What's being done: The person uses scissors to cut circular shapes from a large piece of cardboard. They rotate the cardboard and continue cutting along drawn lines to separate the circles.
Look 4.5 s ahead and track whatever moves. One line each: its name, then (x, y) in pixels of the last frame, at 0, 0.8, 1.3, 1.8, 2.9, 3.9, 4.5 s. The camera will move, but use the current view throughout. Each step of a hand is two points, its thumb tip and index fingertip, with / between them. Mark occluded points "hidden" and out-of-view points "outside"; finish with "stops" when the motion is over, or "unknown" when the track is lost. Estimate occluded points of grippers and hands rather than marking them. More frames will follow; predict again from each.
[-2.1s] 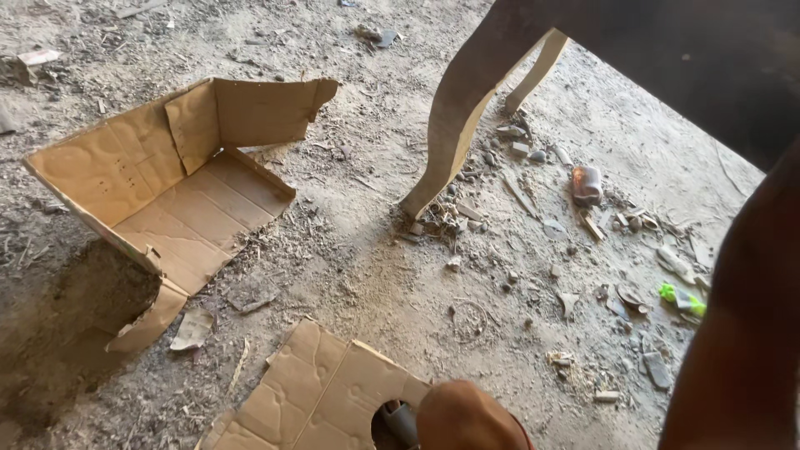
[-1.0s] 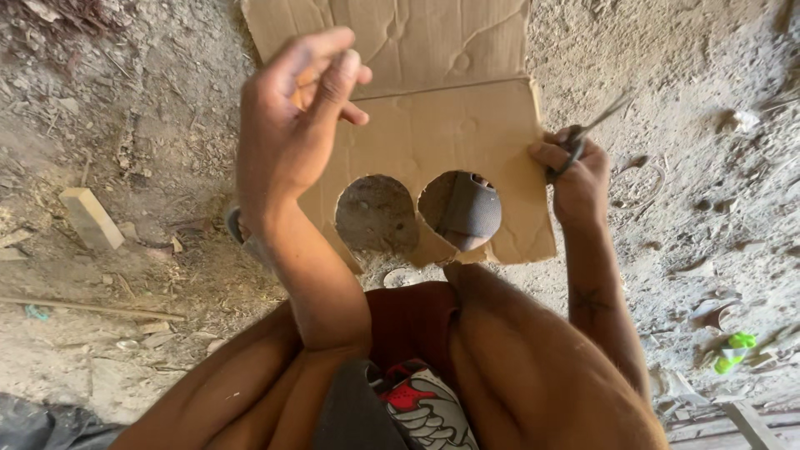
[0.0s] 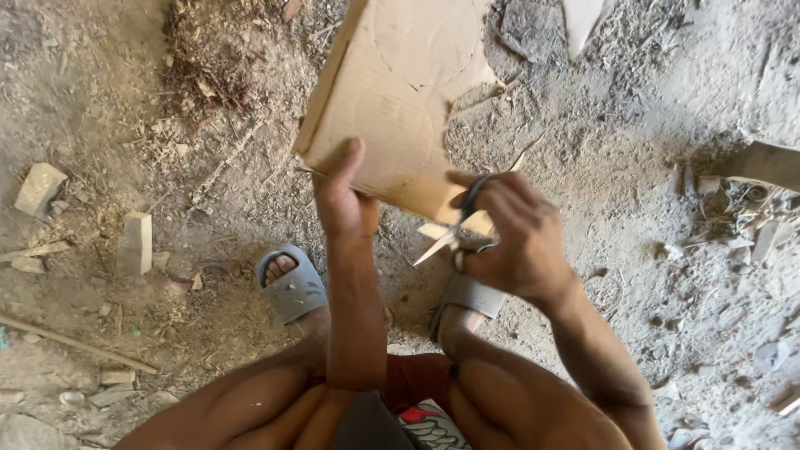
large cardboard sheet with circular cutouts: (394, 94) (506, 74) (442, 101) (444, 110) (445, 111) (429, 128) (430, 129)
black-handled scissors: (458, 230) (613, 124) (504, 182) (474, 229) (478, 208) (483, 205) (494, 203)
left hand: (358, 150)/(349, 121) (316, 158)/(299, 153) (387, 158)/(405, 156) (390, 190)/(391, 164) (400, 199)/(424, 181) (406, 211)/(434, 217) (413, 211)/(444, 203)
right hand: (459, 230)/(462, 204) (534, 109)/(581, 104) (442, 190)/(472, 167) (429, 258)/(441, 200) (437, 251)/(466, 228) (440, 247)/(459, 237) (462, 246)/(465, 230)

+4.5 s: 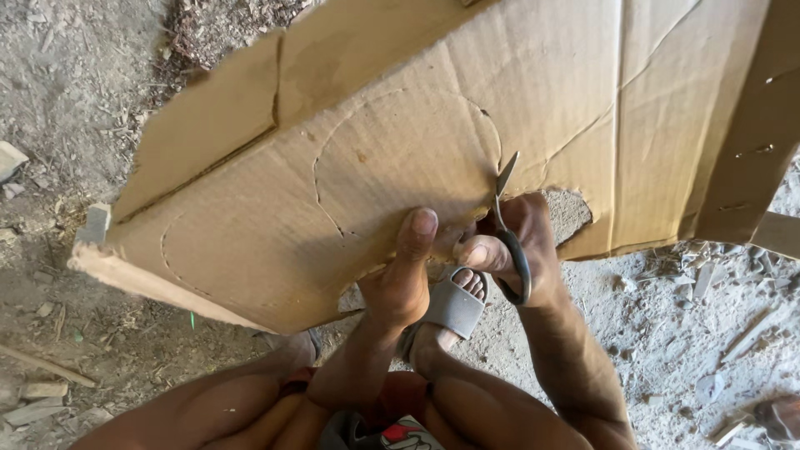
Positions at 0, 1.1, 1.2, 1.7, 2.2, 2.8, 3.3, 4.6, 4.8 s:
large cardboard sheet with circular cutouts: (456, 138) (444, 139) (444, 139) (430, 140) (378, 126) (385, 131) (384, 126) (374, 126) (376, 131)
black-handled scissors: (499, 217) (503, 202) (502, 201) (494, 199) (494, 215) (501, 200) (497, 200) (505, 204) (515, 199)
left hand: (425, 217)/(451, 213) (423, 214)/(434, 210) (422, 213)/(434, 212) (406, 210)/(416, 216) (407, 210)/(420, 202) (417, 214)/(423, 206) (405, 209)/(407, 194) (403, 221)/(406, 207) (408, 229)/(410, 217)
right hand: (470, 256)/(463, 243) (486, 237)/(474, 241) (483, 238)/(474, 244) (475, 240)/(468, 235) (519, 238)/(444, 248) (499, 234)/(468, 232) (468, 240)/(470, 238) (488, 246)/(480, 238) (510, 244)/(485, 226)

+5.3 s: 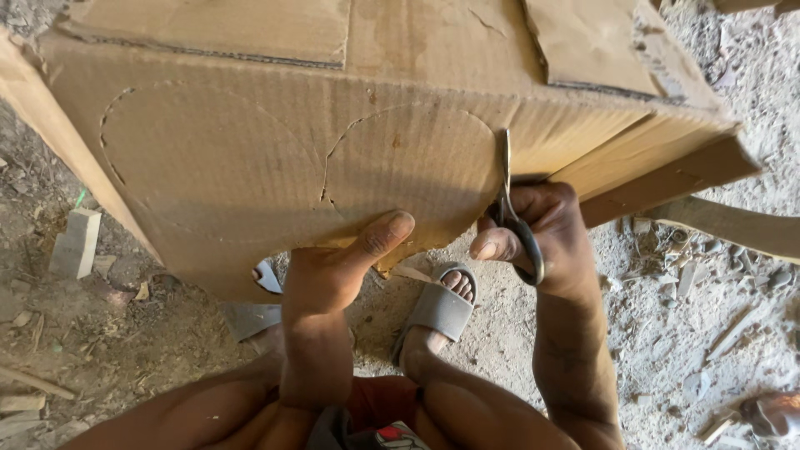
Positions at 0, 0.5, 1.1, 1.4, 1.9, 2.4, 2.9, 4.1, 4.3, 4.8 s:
large cardboard sheet with circular cutouts: (369, 125) (411, 83) (309, 125) (318, 133) (317, 128) (358, 123) (344, 126) (376, 112) (371, 113) (402, 109)
black-handled scissors: (506, 204) (508, 162) (489, 203) (481, 209) (473, 210) (497, 211) (489, 210) (501, 215) (498, 216) (493, 211)
left hand: (394, 220)/(394, 206) (421, 225)/(426, 223) (407, 190)/(424, 210) (395, 196)/(407, 208) (387, 191)/(397, 212) (407, 199)/(416, 208) (405, 208)/(405, 198) (418, 238)/(424, 217) (408, 238)/(414, 216) (394, 237)/(411, 220)
right hand: (478, 245)/(488, 240) (479, 176)/(473, 198) (513, 242)/(441, 233) (482, 249)/(437, 237) (445, 243)/(448, 254) (486, 244)/(455, 185) (470, 246)/(443, 220) (476, 251)/(461, 203) (473, 258)/(472, 250) (488, 249)/(451, 190)

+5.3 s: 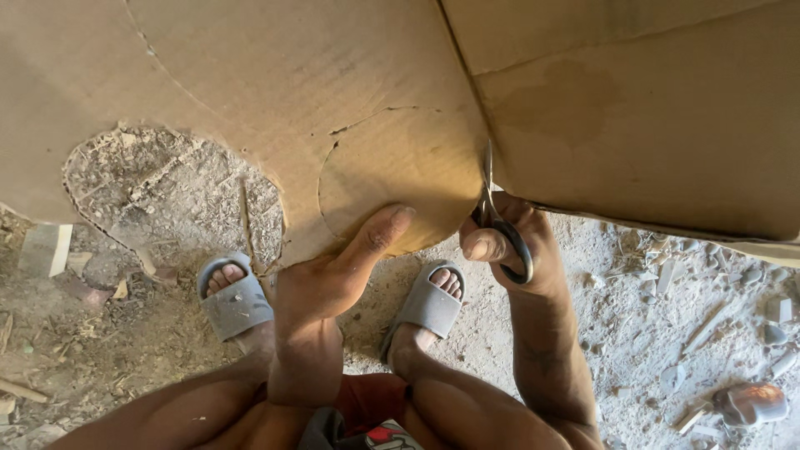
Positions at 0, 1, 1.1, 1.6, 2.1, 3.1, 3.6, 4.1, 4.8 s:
large cardboard sheet with circular cutouts: (400, 100) (272, 60) (277, 46) (307, 58) (342, 75) (373, 76) (364, 80) (353, 92) (370, 100)
black-handled scissors: (491, 210) (379, 249) (428, 229) (452, 235) (460, 215) (467, 213) (456, 213) (458, 222) (464, 222)
left hand: (386, 233)/(395, 223) (319, 176)/(323, 186) (340, 164)/(349, 182) (364, 180)/(348, 165) (394, 198)/(392, 194) (399, 211)/(399, 197) (382, 209)/(381, 194) (381, 214)/(377, 195) (386, 229)/(382, 206)
right hand: (477, 252)/(470, 239) (359, 280)/(327, 238) (413, 260)/(381, 229) (462, 274)/(406, 264) (455, 259)/(432, 252) (466, 258)/(432, 246) (443, 260)/(444, 260) (438, 261)/(447, 256) (437, 265)/(448, 256)

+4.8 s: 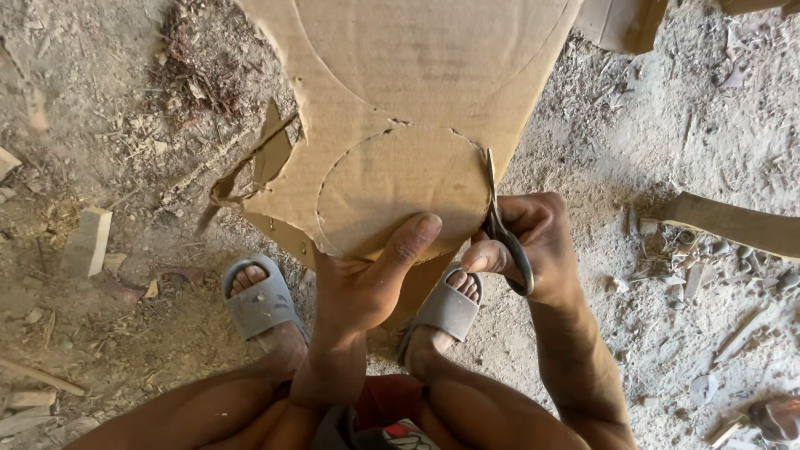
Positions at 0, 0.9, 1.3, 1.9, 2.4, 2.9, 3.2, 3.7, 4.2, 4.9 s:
large cardboard sheet with circular cutouts: (406, 106) (431, 107) (431, 100) (433, 121) (435, 117) (440, 121) (440, 121) (444, 128) (455, 125) (473, 100)
black-handled scissors: (496, 219) (487, 215) (461, 224) (477, 218) (479, 219) (479, 214) (481, 215) (479, 214) (474, 218) (483, 197)
left hand: (423, 227)/(419, 205) (405, 222)/(403, 200) (387, 197)/(377, 196) (402, 196)/(396, 186) (399, 197)/(393, 181) (397, 201)/(391, 185) (399, 201)/(395, 186) (402, 204)/(399, 189) (386, 201)/(384, 189) (356, 199)/(362, 182)
right hand: (472, 260)/(480, 252) (462, 255)/(479, 258) (426, 259)/(446, 255) (459, 255)/(455, 246) (469, 259)/(465, 253) (458, 254)/(471, 254) (460, 255)/(477, 255) (467, 254)/(474, 259) (447, 260)/(472, 262) (447, 218)/(463, 240)

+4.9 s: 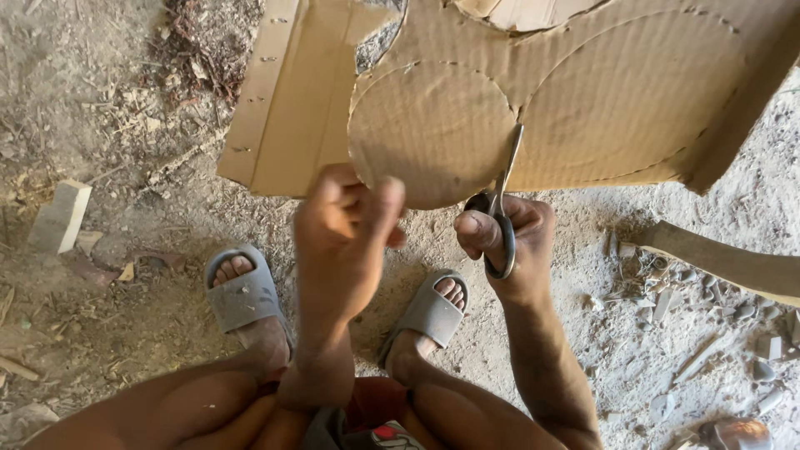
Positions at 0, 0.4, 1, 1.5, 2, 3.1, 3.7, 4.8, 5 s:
large cardboard sheet with circular cutouts: (500, 106) (491, 120) (497, 138) (499, 137) (487, 132) (487, 138) (478, 141) stops
black-handled scissors: (499, 201) (491, 214) (487, 232) (500, 220) (498, 220) (501, 218) (498, 223) stops
left hand: (380, 189)/(381, 174) (424, 185)/(422, 158) (439, 181)/(427, 169) (447, 196)/(438, 179) (438, 192)/(434, 182) (441, 202)/(433, 188) (431, 193)/(426, 179) (434, 202)/(431, 188) (435, 204)/(431, 191)
right hand: (463, 218)/(472, 242) (449, 236)/(453, 238) (501, 259)/(433, 250) (501, 256)/(454, 234) (478, 262)/(464, 245) (485, 257)/(462, 234) (509, 265)/(468, 254) (473, 260)/(466, 247) (473, 265)/(472, 253)

